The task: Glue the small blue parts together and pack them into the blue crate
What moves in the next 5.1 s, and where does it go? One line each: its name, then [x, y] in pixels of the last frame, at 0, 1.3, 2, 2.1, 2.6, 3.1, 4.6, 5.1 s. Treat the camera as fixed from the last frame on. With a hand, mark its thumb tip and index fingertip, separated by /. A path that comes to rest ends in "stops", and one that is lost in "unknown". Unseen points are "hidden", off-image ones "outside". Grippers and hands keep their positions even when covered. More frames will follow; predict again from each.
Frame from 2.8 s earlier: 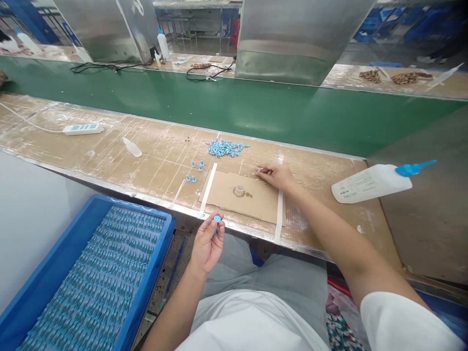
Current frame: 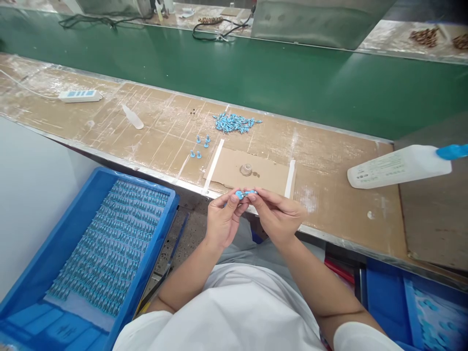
small blue round base: [239, 195] [235, 195] [233, 196] [233, 196] [229, 200] [224, 207] [202, 210] [208, 212]
small blue stem piece: [249, 193] [243, 194] [241, 195] [242, 194] [239, 197] [234, 205] [206, 200] [211, 200]
left hand: [238, 195]/[239, 190] [234, 198]/[233, 191] [233, 198]/[234, 192] [233, 198]/[234, 192] [232, 204]/[228, 196] [227, 213]/[224, 202] [201, 210]/[202, 204] [209, 212]/[208, 206]
right hand: [251, 199]/[257, 189] [243, 200]/[248, 190] [240, 201]/[254, 180] [240, 201]/[252, 180] [236, 202]/[241, 185] [228, 208]/[234, 190] [199, 208]/[203, 194] [205, 209]/[208, 195]

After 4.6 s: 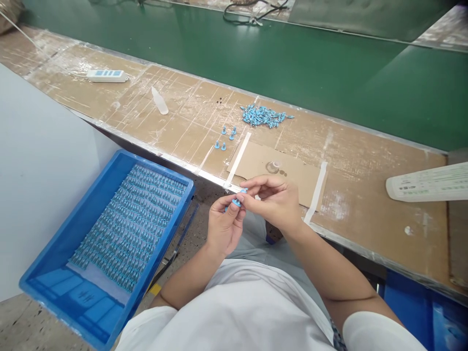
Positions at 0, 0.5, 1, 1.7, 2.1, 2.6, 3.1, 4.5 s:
small blue round base: [237, 203] [244, 205] [249, 212] [256, 220] [258, 230] [259, 232] [256, 230] [226, 153]
small blue stem piece: [243, 193] [248, 193] [253, 199] [259, 205] [260, 214] [260, 215] [257, 214] [227, 149]
left hand: [236, 202]/[235, 197] [247, 206]/[242, 199] [253, 210]/[252, 206] [260, 230]/[245, 212] [260, 239]/[255, 229] [262, 240]/[255, 231] [255, 234]/[255, 232] [203, 185]/[211, 181]
right hand: [237, 201]/[239, 186] [246, 202]/[246, 188] [257, 208]/[253, 194] [262, 218]/[257, 200] [265, 228]/[258, 209] [265, 230]/[257, 209] [264, 229]/[254, 208] [211, 210]/[201, 204]

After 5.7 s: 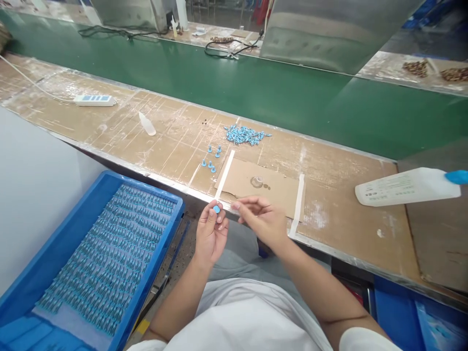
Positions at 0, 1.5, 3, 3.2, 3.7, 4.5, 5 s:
small blue round base: [216, 209] [228, 208] [238, 209] [239, 209] [242, 203] [257, 208] [256, 208]
small blue stem piece: hidden [274, 168] [265, 175] [264, 176] [269, 171] [268, 204] [266, 206]
left hand: [214, 210]/[216, 203] [228, 211]/[226, 203] [237, 211]/[236, 204] [238, 211]/[236, 204] [241, 206]/[240, 199] [256, 207]/[256, 202] [254, 208]/[255, 202]
right hand: [236, 205]/[237, 200] [274, 171]/[273, 169] [268, 178]/[264, 175] [266, 179]/[262, 177] [270, 176]/[270, 170] [267, 210]/[274, 201] [266, 212]/[273, 203]

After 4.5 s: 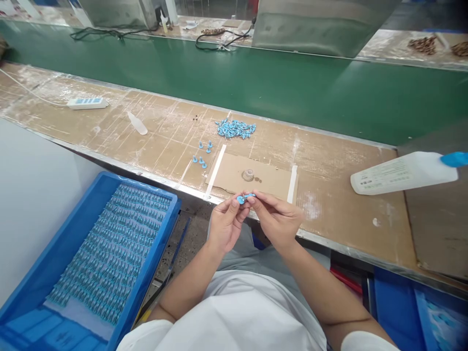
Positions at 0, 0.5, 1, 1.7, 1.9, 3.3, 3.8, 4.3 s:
small blue round base: [241, 200] [240, 200] [239, 201] [236, 202] [239, 204] [244, 226] [242, 246] [238, 233]
small blue stem piece: [250, 196] [248, 198] [247, 198] [245, 201] [248, 202] [251, 218] [249, 234] [245, 220]
left hand: [239, 199]/[241, 194] [237, 200]/[240, 195] [236, 201]/[238, 196] [237, 204]/[238, 198] [239, 205]/[239, 199] [250, 232]/[240, 218] [247, 255]/[235, 243] [244, 239]/[234, 228]
right hand: [250, 202]/[256, 193] [249, 203]/[254, 194] [247, 204]/[252, 196] [244, 207]/[248, 197] [246, 208]/[254, 191] [248, 224]/[253, 208] [244, 246]/[242, 222] [238, 228]/[241, 190]

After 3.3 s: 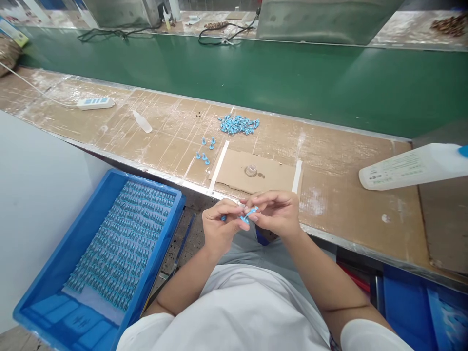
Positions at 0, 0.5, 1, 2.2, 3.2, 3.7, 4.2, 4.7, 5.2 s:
small blue round base: [244, 219] [242, 238] [238, 225] [213, 154] stops
small blue stem piece: [252, 212] [248, 226] [245, 213] [213, 149] stops
small blue round base: hidden hidden hidden hidden hidden hidden [220, 199] [224, 204] [205, 192]
small blue round base: hidden hidden hidden [185, 221] [184, 215] [196, 213] [207, 210] [206, 207] [205, 203]
left hand: [250, 225]/[241, 212] [247, 246]/[235, 235] [244, 231]/[234, 220] [183, 206]/[184, 209] [176, 200]/[185, 194] [189, 196]/[200, 192] [205, 199]/[209, 194] [221, 205]/[225, 199] [201, 191]/[202, 187]
right hand: [248, 218]/[254, 201] [243, 237]/[242, 214] [239, 220]/[241, 184] [212, 153]/[210, 148] [199, 182]/[199, 176] [201, 217]/[195, 208] [222, 199]/[225, 191] [224, 205]/[228, 199] [257, 150]/[260, 148]

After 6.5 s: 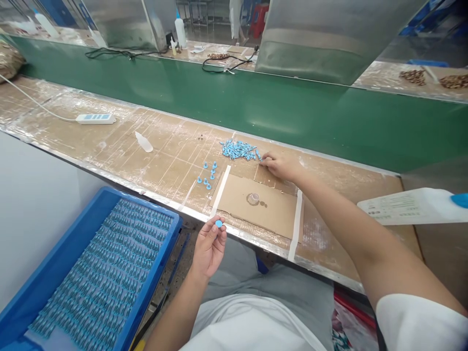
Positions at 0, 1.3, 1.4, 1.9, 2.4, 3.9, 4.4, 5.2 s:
small blue round base: [219, 223] [232, 233] [232, 235] [232, 231] [242, 220] [245, 216] [251, 221] [251, 226]
small blue stem piece: [260, 158] [275, 175] [275, 175] [278, 177] [260, 194] [265, 190] [264, 220] [261, 225]
small blue round base: hidden [227, 247] [227, 248] [232, 241] [237, 234] hidden hidden hidden
left hand: [218, 226]/[217, 218] [230, 235]/[230, 226] [230, 237]/[230, 227] [231, 234]/[230, 224] [238, 221]/[240, 215] [243, 218]/[243, 213] [248, 222]/[249, 218] [250, 226]/[251, 222]
right hand: [267, 166]/[260, 165] [274, 171]/[276, 171] [275, 176]/[275, 173] [275, 179]/[276, 173] [262, 197]/[260, 193] [266, 191]/[267, 186] [265, 225]/[270, 216] [262, 231]/[267, 222]

